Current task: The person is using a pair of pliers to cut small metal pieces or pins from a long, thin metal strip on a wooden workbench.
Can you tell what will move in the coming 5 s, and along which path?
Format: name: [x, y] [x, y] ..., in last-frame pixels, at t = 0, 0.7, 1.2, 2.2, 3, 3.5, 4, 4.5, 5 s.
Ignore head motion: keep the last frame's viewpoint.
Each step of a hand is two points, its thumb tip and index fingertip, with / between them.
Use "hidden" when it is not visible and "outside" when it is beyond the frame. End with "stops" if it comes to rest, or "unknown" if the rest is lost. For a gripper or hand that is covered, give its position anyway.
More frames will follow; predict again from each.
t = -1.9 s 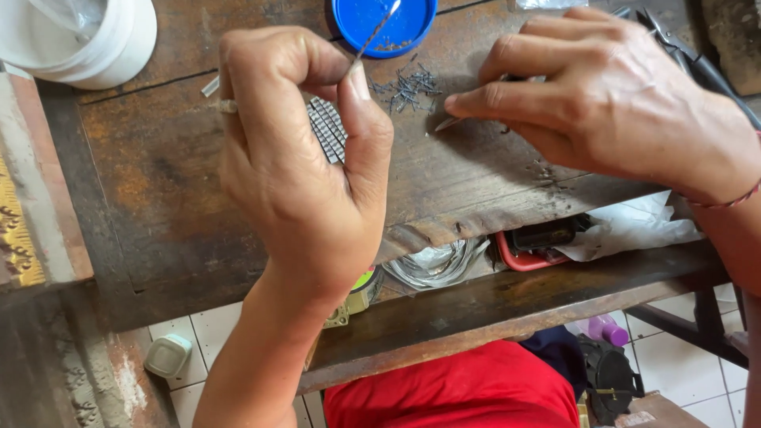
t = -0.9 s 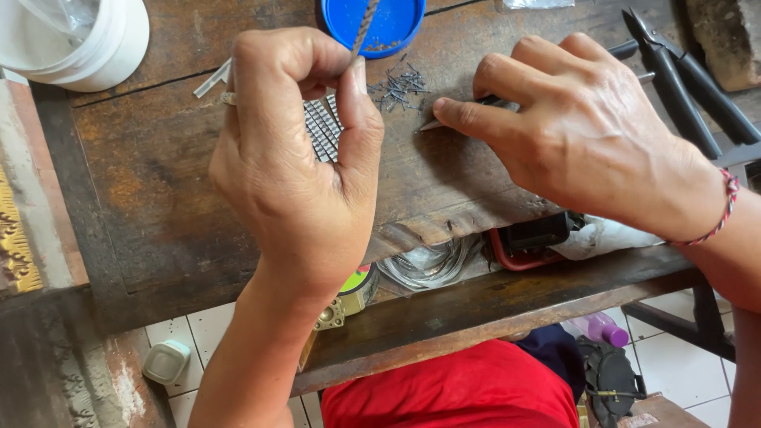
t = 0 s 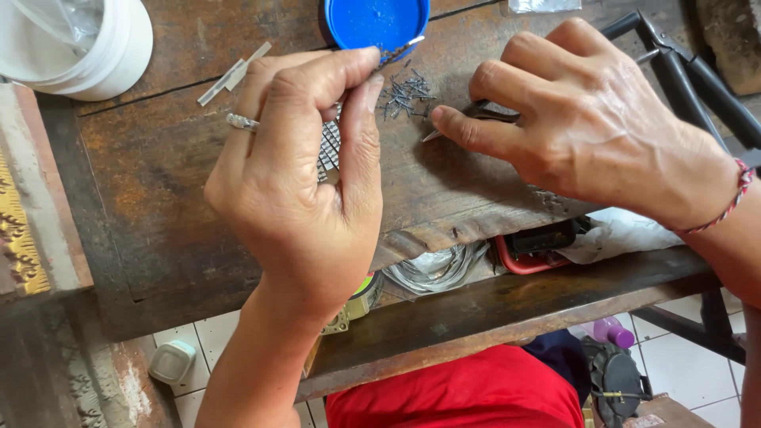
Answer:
small metal pliers with dark handles: [490, 114] [607, 106] [668, 121] [522, 139] [579, 142] [545, 154] [543, 155] [548, 156] [557, 150]
thin ribbed metal strip: [396, 55] [435, 101] [440, 148] [431, 148] [471, 70] [456, 107] [457, 115] [463, 123] [457, 122]
left hand: [362, 73]/[367, 62] [411, 118]/[415, 115] [416, 149]/[428, 149] [405, 138]/[424, 147] [488, 113]/[487, 104] [478, 141]/[473, 136] [480, 144]/[470, 144] stops
right hand: [465, 108]/[439, 117] [570, 100]/[538, 84] [616, 141]/[590, 101] [500, 149]/[441, 137] [576, 149]/[559, 106] [564, 154]/[527, 128] [568, 152]/[526, 129] [577, 151]/[532, 131] [575, 140]/[537, 126]

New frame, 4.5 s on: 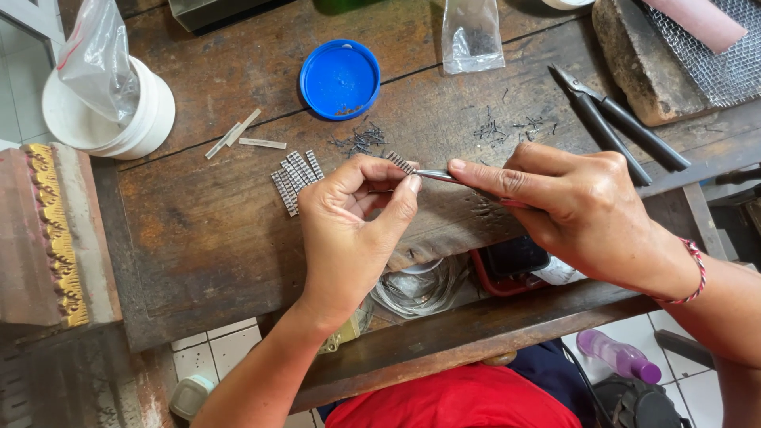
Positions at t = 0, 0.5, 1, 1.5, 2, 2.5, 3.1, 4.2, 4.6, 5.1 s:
small metal pliers with dark handles: [478, 185] [483, 180] [480, 181] [481, 185] [482, 182] [516, 136] [366, 138] [499, 133] [484, 151] [489, 138]
thin ribbed metal strip: [401, 163] [394, 162] [395, 161] [402, 154] [407, 138] [221, 136] [258, 144] [254, 143] [262, 137] [264, 137]
left hand: [415, 180]/[410, 183] [413, 176]/[405, 183] [417, 179]/[414, 182] [421, 181]/[413, 177] [420, 172]/[417, 170] [251, 155]/[244, 158] [264, 162]/[251, 167] [272, 162]/[254, 165] [278, 158]/[263, 158] [282, 156]/[264, 157]
right hand: [506, 180]/[458, 166] [500, 171]/[460, 162] [502, 171]/[459, 164] [499, 183]/[458, 161] [505, 178]/[463, 157] [536, 126]/[507, 97] [374, 133]/[359, 127] [507, 132]/[491, 111] [532, 144]/[436, 148] [537, 122]/[449, 138]

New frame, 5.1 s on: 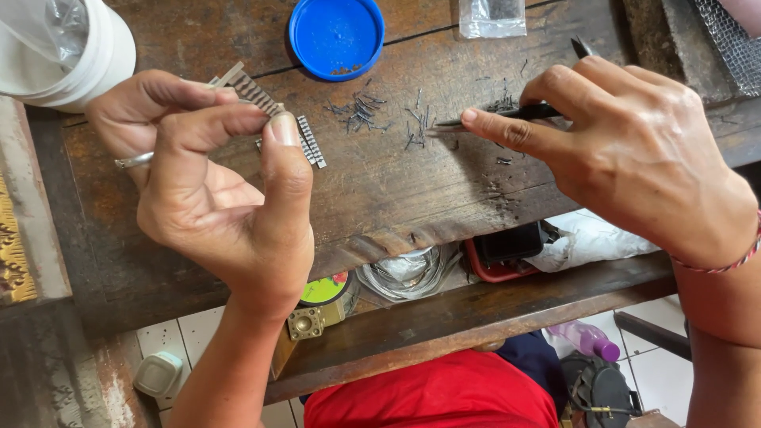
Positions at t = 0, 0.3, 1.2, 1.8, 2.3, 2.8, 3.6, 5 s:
small metal pliers with dark handles: [509, 117] [524, 113] [497, 167] [482, 168] [487, 173] [471, 174] [472, 166] [486, 164]
thin ribbed metal strip: [256, 95] [262, 96] [394, 123] [400, 124] [395, 118] [395, 120] [398, 123] [409, 109]
left hand: [277, 122]/[255, 121] [281, 121]/[265, 126] [403, 159]/[397, 164] [405, 156]/[396, 159] [407, 152]/[398, 155] [409, 153]/[402, 155] [413, 154]/[409, 158] [410, 153]/[401, 121]
right hand: [563, 102]/[465, 114] [579, 102]/[483, 109] [501, 172]/[464, 134] [505, 162]/[460, 138] [497, 173]/[469, 135] [496, 174]/[459, 138] [506, 162]/[464, 133] [519, 171]/[471, 129]

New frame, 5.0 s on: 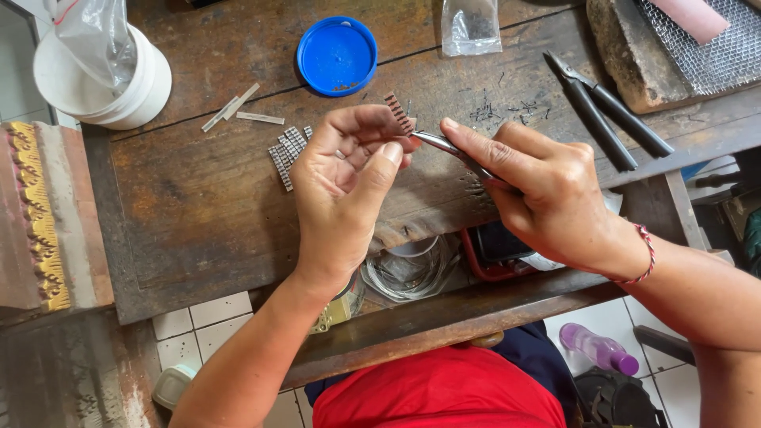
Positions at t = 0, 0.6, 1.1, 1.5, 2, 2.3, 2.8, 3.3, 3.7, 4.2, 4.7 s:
small metal pliers with dark handles: [470, 160] [467, 162] [468, 166] [472, 167] [466, 168] [470, 170] [488, 163] [470, 163] [477, 160] [473, 166] [468, 169]
thin ribbed metal strip: [400, 114] [398, 120] [400, 128] [404, 123] [389, 134] [392, 138] [388, 130] [402, 130] [408, 111] [413, 125] [418, 131]
left hand: [397, 148]/[389, 122] [406, 150]/[403, 145] [412, 159]/[406, 139] [413, 161]/[411, 150] [410, 158]/[399, 155] [413, 163]/[405, 158] [411, 155]/[399, 159] [417, 155]/[405, 152] [426, 155]/[422, 152] [417, 160]/[412, 163] [418, 163]/[413, 165]
right hand: [501, 166]/[453, 128] [504, 164]/[453, 132] [502, 161]/[455, 137] [476, 172]/[450, 135] [502, 169]/[450, 136] [477, 173]/[451, 135] [481, 172]/[453, 123] [485, 164]/[451, 131] [480, 164]/[454, 123] [492, 163]/[444, 135] [493, 168]/[442, 139]

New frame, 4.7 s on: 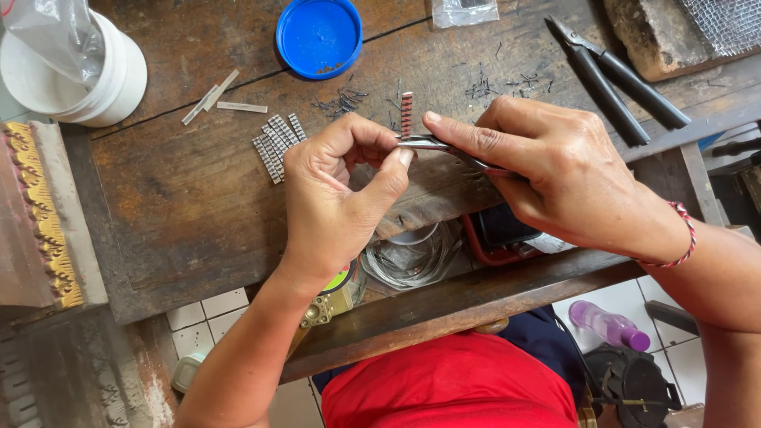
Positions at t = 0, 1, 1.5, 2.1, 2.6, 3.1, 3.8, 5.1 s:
small metal pliers with dark handles: [461, 153] [484, 112] [505, 97] [438, 148] [438, 146] [476, 145] [465, 145] [469, 157]
thin ribbed metal strip: [405, 115] [332, 87] [315, 90] [357, 107] [355, 103] [348, 97] [366, 111] [374, 131]
left hand: [406, 150]/[401, 153] [339, 118]/[332, 106] [313, 110]/[315, 103] [337, 126]/[346, 121] [338, 125]/[344, 121] [369, 124]/[361, 120] [386, 132]/[381, 127] [399, 141]/[391, 138]
right hand: [489, 150]/[431, 122] [496, 94]/[466, 75] [533, 72]/[482, 62] [460, 142]/[386, 134] [452, 146]/[392, 136] [471, 153]/[445, 115] [479, 142]/[441, 119] [496, 159]/[439, 127]

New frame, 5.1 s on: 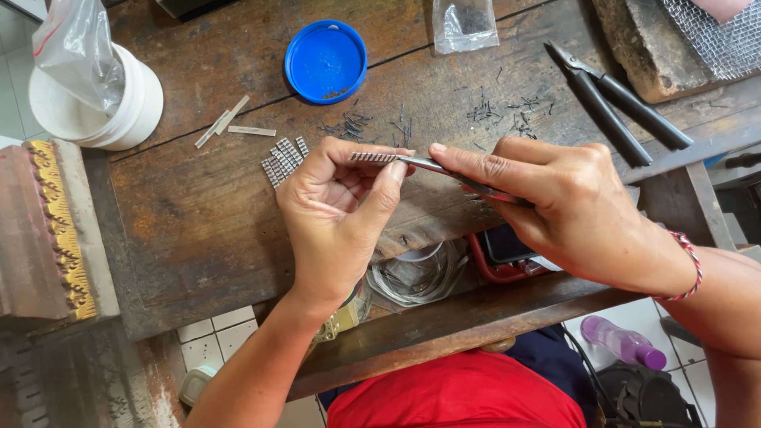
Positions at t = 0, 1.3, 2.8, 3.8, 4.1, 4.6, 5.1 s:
small metal pliers with dark handles: [468, 180] [471, 175] [462, 174] [507, 130] [506, 144] [562, 104] [579, 96]
thin ribbed metal strip: [375, 157] [372, 158] [382, 130] [277, 131] [284, 127] [277, 144] [282, 152]
left hand: [400, 166]/[391, 163] [397, 167]/[386, 168] [402, 165]/[397, 170] [288, 156]/[278, 162] [293, 152]/[282, 160] [293, 159]/[281, 169] [299, 163]/[286, 169]
right hand: [496, 181]/[438, 152] [494, 162]/[442, 146] [502, 170]/[443, 147] [531, 104]/[465, 116] [526, 111]/[463, 128] [571, 80]/[523, 77] [589, 77]/[543, 70]

